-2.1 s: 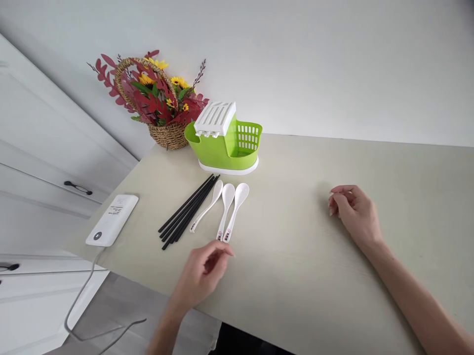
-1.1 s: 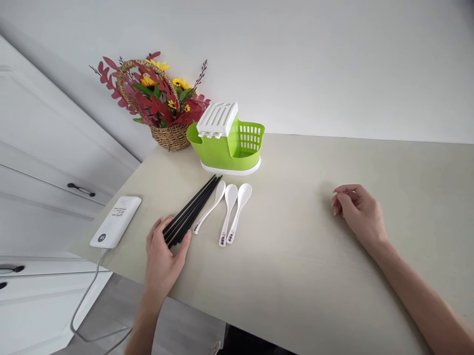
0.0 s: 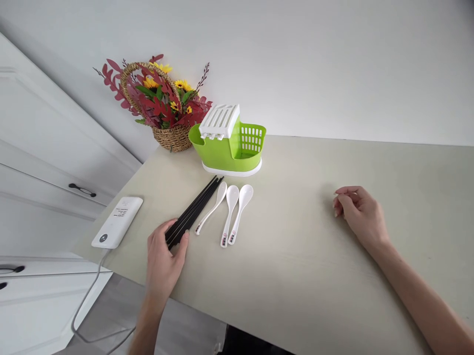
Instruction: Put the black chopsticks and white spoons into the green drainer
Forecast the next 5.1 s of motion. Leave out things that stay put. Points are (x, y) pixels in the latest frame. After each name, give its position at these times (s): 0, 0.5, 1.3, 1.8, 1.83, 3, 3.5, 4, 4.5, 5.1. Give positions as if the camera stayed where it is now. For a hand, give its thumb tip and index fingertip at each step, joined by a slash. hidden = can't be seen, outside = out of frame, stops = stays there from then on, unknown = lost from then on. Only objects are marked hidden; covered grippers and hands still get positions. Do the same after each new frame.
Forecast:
pair of black chopsticks: (191, 207) (192, 210) (197, 203) (200, 200) (201, 200) (264, 211) (288, 220) (288, 221) (284, 230) (284, 230)
pair of black chopsticks: (193, 210) (194, 212) (199, 205) (202, 202) (202, 202) (266, 213) (294, 226) (295, 230) (293, 240) (293, 240)
pair of black chopsticks: (196, 212) (195, 214) (200, 207) (204, 204) (204, 204) (267, 213) (301, 234) (298, 232) (300, 248) (300, 248)
left hand: (187, 233)/(177, 222) (186, 233)/(175, 223) (185, 227)/(177, 202) (181, 223)/(182, 210) (181, 222)/(182, 211) (238, 240)/(241, 230) (271, 253)/(278, 237) (274, 253)/(280, 238) (272, 238)/(264, 217) (242, 223)/(225, 202)

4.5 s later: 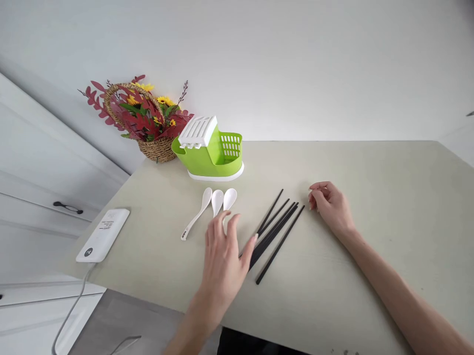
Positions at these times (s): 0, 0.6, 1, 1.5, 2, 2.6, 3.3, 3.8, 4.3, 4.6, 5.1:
bunch of white spoons: (216, 206) (216, 206) (215, 209) (214, 209) (213, 208) (214, 209) (213, 207) (270, 218) (319, 235) (325, 237) (326, 242)
left hand: (251, 237)/(242, 219) (226, 227)/(208, 208) (219, 223)/(204, 205) (214, 220)/(199, 206) (214, 220)/(202, 209) (214, 221)/(209, 213) (211, 223)/(210, 216) (260, 239)/(262, 228) (309, 252)/(310, 244) (314, 257)/(317, 247) (312, 265)/(316, 246)
right hand: (314, 195)/(310, 192) (313, 195)/(310, 192) (313, 195)/(310, 192) (313, 195)/(310, 192) (313, 194)/(310, 192) (312, 194)/(309, 192) (312, 194)/(310, 192) (326, 191)/(325, 187) (348, 184)/(349, 183) stops

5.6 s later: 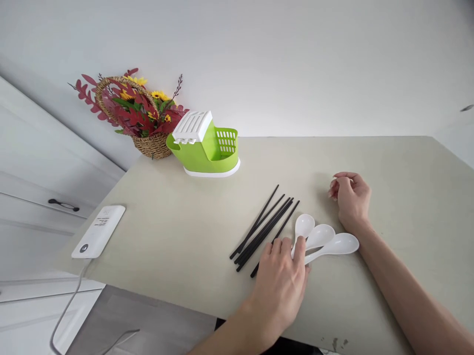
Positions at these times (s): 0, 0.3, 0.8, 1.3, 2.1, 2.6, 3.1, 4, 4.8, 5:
green drainer with white top: (204, 147) (204, 147) (204, 147) (241, 148) (310, 151) (319, 156) stops
left hand: (304, 267)/(305, 242) (305, 275)/(305, 245) (250, 164)/(234, 138) unknown
right hand: (335, 179)/(336, 179) (335, 178)/(336, 179) (336, 182)/(335, 178) (333, 182)/(331, 178) (313, 192)/(324, 198) unknown

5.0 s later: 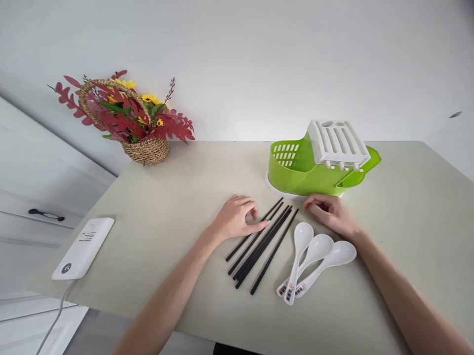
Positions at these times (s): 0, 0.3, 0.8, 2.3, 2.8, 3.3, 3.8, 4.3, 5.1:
pair of black chopsticks: (256, 234) (255, 234) (256, 232) (254, 225) (254, 225) (250, 222) (246, 208) (249, 207) (242, 186)
left hand: (268, 223)/(254, 220) (267, 224)/(253, 219) (266, 221)/(253, 219) (263, 223)/(256, 219) (259, 224)/(256, 218) (254, 223)/(253, 217) (248, 208)/(251, 208) (253, 208)/(252, 207) (249, 194)/(250, 193)

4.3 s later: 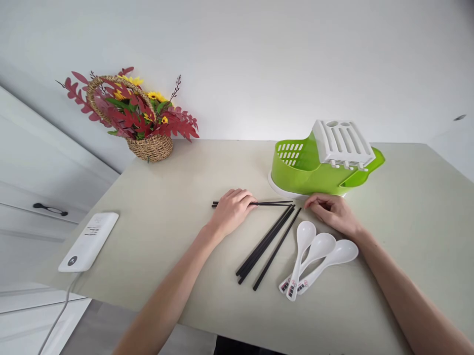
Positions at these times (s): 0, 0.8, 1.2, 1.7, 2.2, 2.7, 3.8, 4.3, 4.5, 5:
pair of black chopsticks: (253, 204) (249, 181) (253, 187) (254, 189) (263, 192) (269, 189) hidden hidden (324, 126) (301, 138)
left hand: (256, 205)/(255, 205) (254, 190)/(254, 190) (257, 196)/(256, 194) (258, 197)/(260, 198) (264, 204)/(267, 200) (268, 207)/(271, 202) (264, 198)/(261, 196) (266, 200)/(264, 200) (266, 202)/(265, 202) (267, 206)/(266, 208)
right hand: (310, 207)/(307, 211) (308, 205)/(308, 211) (295, 187)/(288, 180) (243, 172)/(248, 175) (260, 173)/(261, 185) (271, 167)/(272, 180) unknown

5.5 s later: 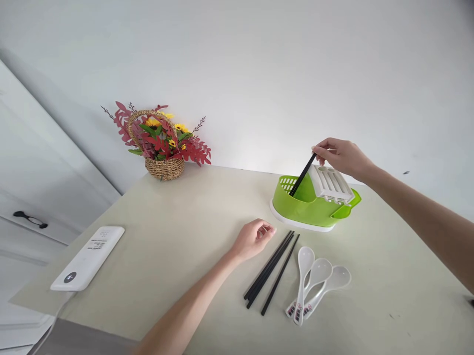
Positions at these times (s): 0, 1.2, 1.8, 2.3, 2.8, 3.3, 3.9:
pair of black chopsticks: (268, 266) (268, 266) (269, 269) (269, 268) (264, 261) (267, 251) (290, 236)
left hand: (276, 230)/(275, 233) (277, 231)/(276, 234) (276, 233)/(276, 235) (276, 233)/(276, 236) (275, 234)/(276, 237) (287, 242)/(281, 252) (283, 241)/(284, 248)
right hand: (310, 147)/(316, 155) (295, 236)/(297, 241) (293, 236)/(293, 242) (294, 234)/(293, 241) (288, 234)/(289, 239) (298, 225)/(302, 234) (309, 233)/(306, 233)

